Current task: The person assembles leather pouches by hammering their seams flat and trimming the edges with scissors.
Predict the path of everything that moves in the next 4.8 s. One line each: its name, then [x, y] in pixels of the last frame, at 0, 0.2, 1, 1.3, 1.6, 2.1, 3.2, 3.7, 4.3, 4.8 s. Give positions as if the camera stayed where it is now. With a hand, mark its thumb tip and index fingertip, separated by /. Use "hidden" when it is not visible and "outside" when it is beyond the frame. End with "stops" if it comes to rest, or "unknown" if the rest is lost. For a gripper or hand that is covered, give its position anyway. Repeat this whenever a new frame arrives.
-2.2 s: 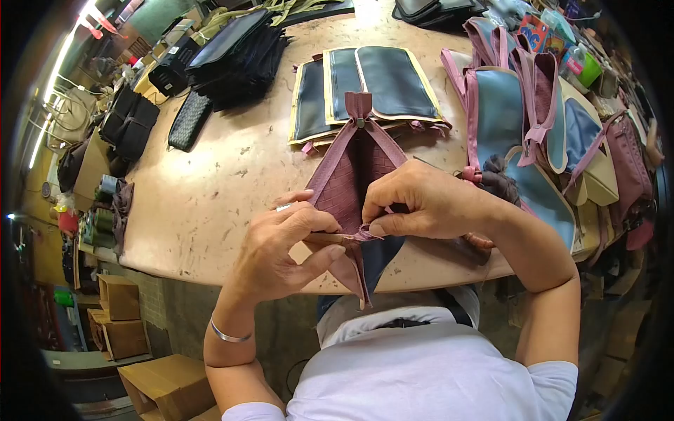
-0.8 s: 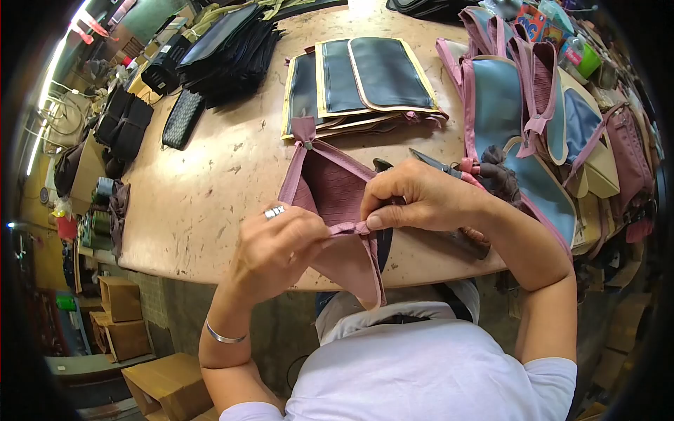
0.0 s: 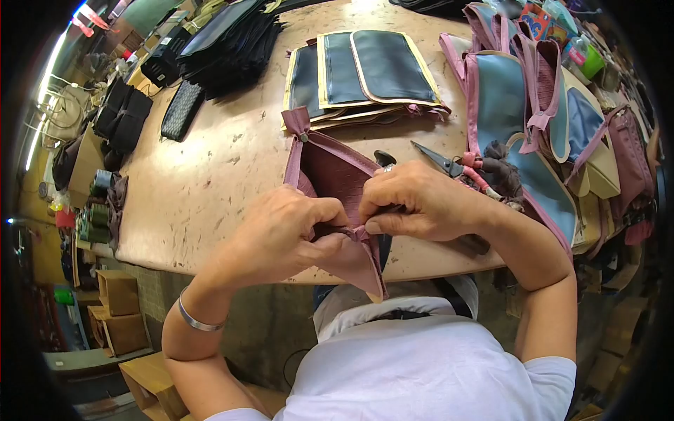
pink and navy zippered leather pouch: [339, 208] [342, 206] [363, 249] [366, 248] [362, 249] [365, 246] [377, 250] [378, 251] [372, 251] [369, 251]
left hand: [336, 239]/[337, 229] [337, 242]/[334, 235] [344, 248]/[358, 238] [355, 234]/[362, 219] [358, 229]/[361, 210] [348, 229]/[363, 223] [352, 230]/[365, 224] [359, 227]/[373, 218] [333, 229]/[343, 226] [336, 229]/[342, 218]
right hand: [371, 232]/[370, 222] [367, 243]/[365, 228] [391, 226]/[385, 221] [393, 216]/[393, 212] [397, 211]/[399, 211] [399, 216]/[398, 208] [400, 216]/[402, 211] [383, 216]/[388, 211] [374, 218]/[382, 214] [366, 221]/[371, 215]

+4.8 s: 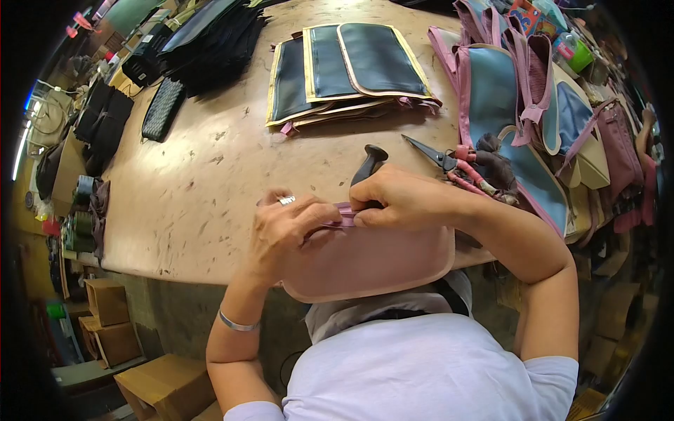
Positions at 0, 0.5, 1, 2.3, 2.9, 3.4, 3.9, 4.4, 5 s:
pink and navy zippered leather pouch: [364, 250] [359, 246] [362, 246] [391, 242] [394, 238] [362, 187] [322, 131] [358, 154] [377, 161]
left hand: [329, 228]/[335, 217] [309, 231]/[315, 231] [317, 232]/[323, 227] [329, 236]/[341, 227] [337, 237]/[344, 227] [299, 224]/[301, 215] [297, 233]/[273, 200] [331, 261]/[343, 224] [346, 252]/[351, 237]
right hand: [360, 219]/[365, 213] [358, 218]/[365, 215] [342, 221]/[339, 217] [387, 208]/[387, 205] [362, 219]/[356, 210] [340, 204]/[330, 192] [310, 181]/[301, 179] [384, 229]/[368, 226] [391, 240]/[372, 242]

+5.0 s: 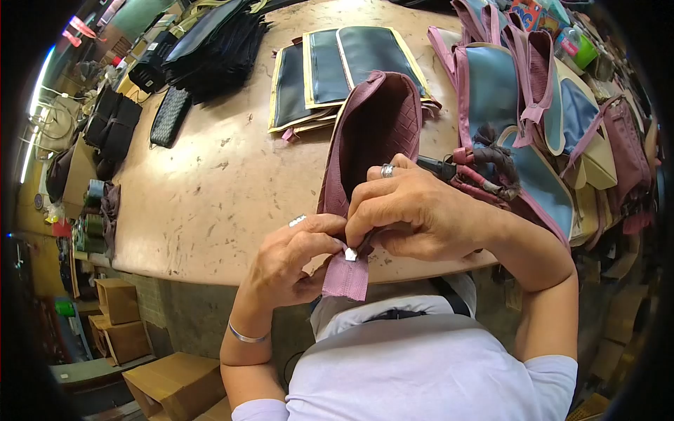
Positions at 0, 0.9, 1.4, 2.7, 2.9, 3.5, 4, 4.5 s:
pink and navy zippered leather pouch: [366, 168] [361, 175] [358, 174] [357, 179] [359, 179] [359, 179] [362, 178] [353, 171]
left hand: [339, 256]/[340, 243] [342, 246]/[335, 245] [341, 266]/[342, 239] [336, 275]/[337, 278] [333, 275]/[332, 277] [334, 281]/[327, 280] [330, 271]/[326, 272] [313, 255]/[296, 241]
right hand: [380, 245]/[360, 248] [379, 245]/[360, 254] [378, 236]/[361, 238] [340, 248]/[336, 245] [338, 250]/[337, 247] [333, 253]/[338, 252] [327, 244]/[332, 244] [360, 232]/[339, 218]

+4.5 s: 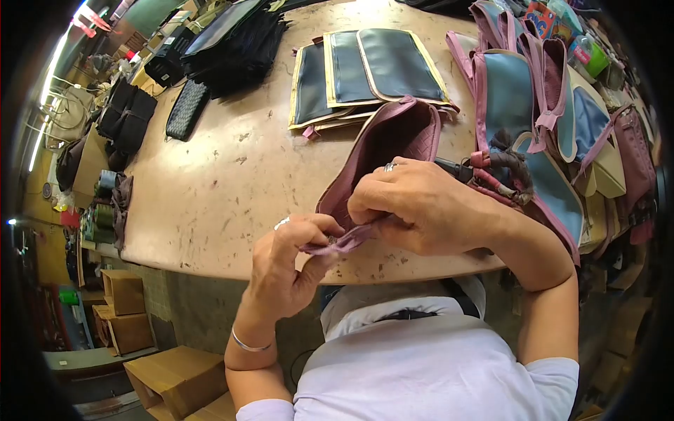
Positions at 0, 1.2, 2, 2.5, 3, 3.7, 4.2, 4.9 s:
pink and navy zippered leather pouch: [379, 168] [350, 174] [359, 169] [366, 173] [369, 173] [378, 152] [371, 157] [365, 157]
left hand: [336, 250]/[321, 234] [293, 226]/[291, 225] [346, 248]/[333, 227] [364, 258]/[344, 233] [362, 242]/[352, 229] [381, 217]/[380, 203] [360, 216]/[356, 206] [352, 217]/[346, 204]
right hand: [384, 229]/[364, 214] [374, 224]/[353, 201] [348, 267]/[363, 236] [368, 250]/[368, 243] [382, 250]/[376, 242] [395, 215]/[404, 209] [392, 217]/[393, 219] [378, 216]/[380, 184]

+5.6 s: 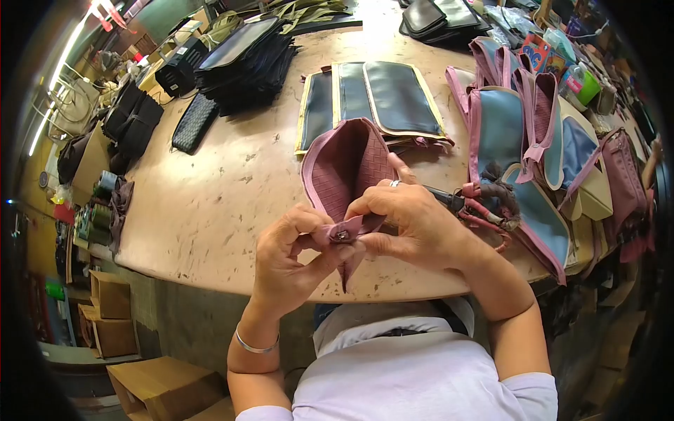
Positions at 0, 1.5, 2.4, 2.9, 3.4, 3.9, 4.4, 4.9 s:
pink and navy zippered leather pouch: [344, 195] [341, 203] [345, 207] [349, 206] [355, 204] [349, 206] stops
left hand: [343, 248]/[328, 234] [331, 252]/[317, 237] [333, 248]/[331, 240] [340, 256]/[334, 242] [340, 253]/[346, 251] [345, 261]/[347, 260] [344, 254]/[343, 243] [346, 255]/[342, 254]
right hand: [365, 244]/[355, 219] [350, 237]/[344, 224] [355, 250]/[355, 235] [355, 249]/[357, 234] [366, 232]/[363, 226] [369, 242]/[365, 235] [370, 248]/[369, 238] [354, 250]/[358, 240]

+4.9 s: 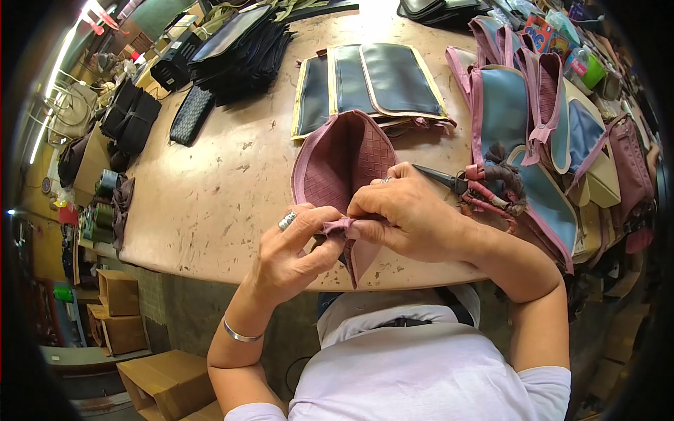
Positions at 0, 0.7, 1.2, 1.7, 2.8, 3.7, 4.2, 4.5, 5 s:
pink and navy zippered leather pouch: [344, 193] [340, 192] [337, 200] [334, 200] [348, 237] [363, 235] [370, 240] [372, 243] [390, 246]
left hand: [341, 242]/[336, 241] [337, 237]/[334, 237] [345, 239]/[339, 233] [348, 240]/[340, 234] [345, 244]/[355, 243] [349, 259]/[361, 239] [349, 228]/[356, 224] [355, 224]/[360, 221] [337, 243]/[348, 224]
right hand: [350, 236]/[354, 226] [377, 232]/[379, 218] [374, 239]/[375, 226] [369, 242]/[368, 232] [383, 232]/[381, 222] [397, 233]/[393, 222] [402, 220]/[399, 209] [399, 218]/[396, 211] [410, 217]/[407, 208]

